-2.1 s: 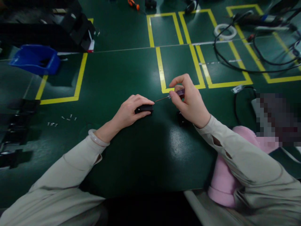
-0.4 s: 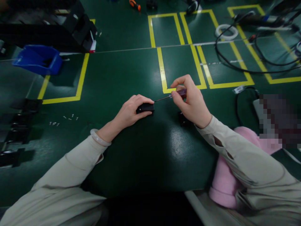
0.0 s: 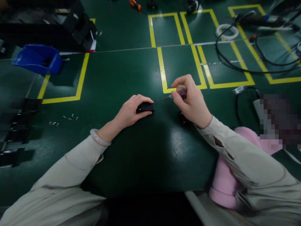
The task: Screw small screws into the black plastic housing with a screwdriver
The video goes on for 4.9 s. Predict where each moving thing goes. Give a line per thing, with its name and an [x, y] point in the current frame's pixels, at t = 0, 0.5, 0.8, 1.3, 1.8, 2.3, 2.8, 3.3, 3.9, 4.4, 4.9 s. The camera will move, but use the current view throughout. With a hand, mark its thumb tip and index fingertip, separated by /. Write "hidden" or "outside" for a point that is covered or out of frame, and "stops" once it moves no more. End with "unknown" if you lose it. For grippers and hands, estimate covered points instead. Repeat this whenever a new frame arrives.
purple-handled screwdriver: [172, 96] [172, 96] [171, 97] [170, 98] [169, 98] [167, 97] [161, 91] [160, 90] [160, 91] [161, 89] [173, 65]
small silver screw: hidden hidden [153, 102] [152, 102] [151, 103] [149, 103] [149, 102] [150, 101] hidden hidden [143, 99]
left hand: [151, 112]/[152, 103] [151, 112]/[151, 103] [151, 112]/[151, 103] [151, 113]/[151, 103] [150, 113]/[150, 103] [149, 114]/[149, 101] [149, 113]/[150, 102] [152, 110]/[150, 99] [150, 102]/[148, 100] [151, 100]/[150, 100] [143, 97]/[142, 98]
right hand: [172, 93]/[172, 89] [171, 94]/[172, 90] [171, 92]/[172, 91] [168, 93]/[173, 96] [167, 93]/[173, 97] [164, 92]/[170, 95] [153, 86]/[157, 85] [154, 84]/[155, 83] [158, 90]/[154, 82] [159, 88]/[155, 81] [167, 64]/[162, 73]

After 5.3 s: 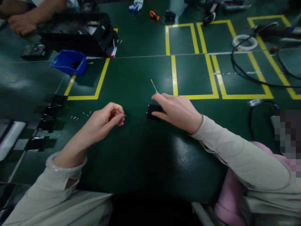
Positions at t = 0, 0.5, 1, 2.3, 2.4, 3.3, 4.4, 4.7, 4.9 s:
purple-handled screwdriver: [159, 96] [154, 103] [155, 98] [155, 104] [155, 101] [195, 98] [180, 109] [179, 110] [177, 110]
black plastic housing: [155, 111] [155, 112] [155, 112] [159, 114] stops
right hand: [154, 112]/[154, 101] [158, 110]/[153, 107] [149, 114]/[154, 103] [161, 118]/[152, 109] [162, 118]/[153, 107] [193, 98]/[186, 98] [177, 106]/[178, 108] [176, 106]/[177, 108] [173, 106]/[174, 106]

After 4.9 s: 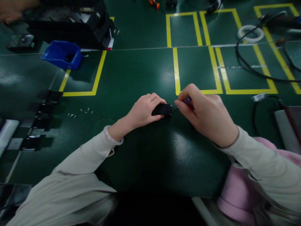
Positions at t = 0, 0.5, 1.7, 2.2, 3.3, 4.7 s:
purple-handled screwdriver: [182, 105] [178, 108] [189, 107] [191, 105] [192, 104] [195, 103]
left hand: [163, 115]/[164, 105] [164, 116]/[167, 103] [166, 116]/[173, 107] [166, 113]/[173, 105] [170, 112]/[171, 104] [169, 112]/[170, 104]
right hand: [178, 102]/[179, 102] [180, 104]/[178, 104] [185, 102]/[188, 102] [188, 100]/[190, 101] [195, 97]/[195, 98] [197, 97]/[195, 100]

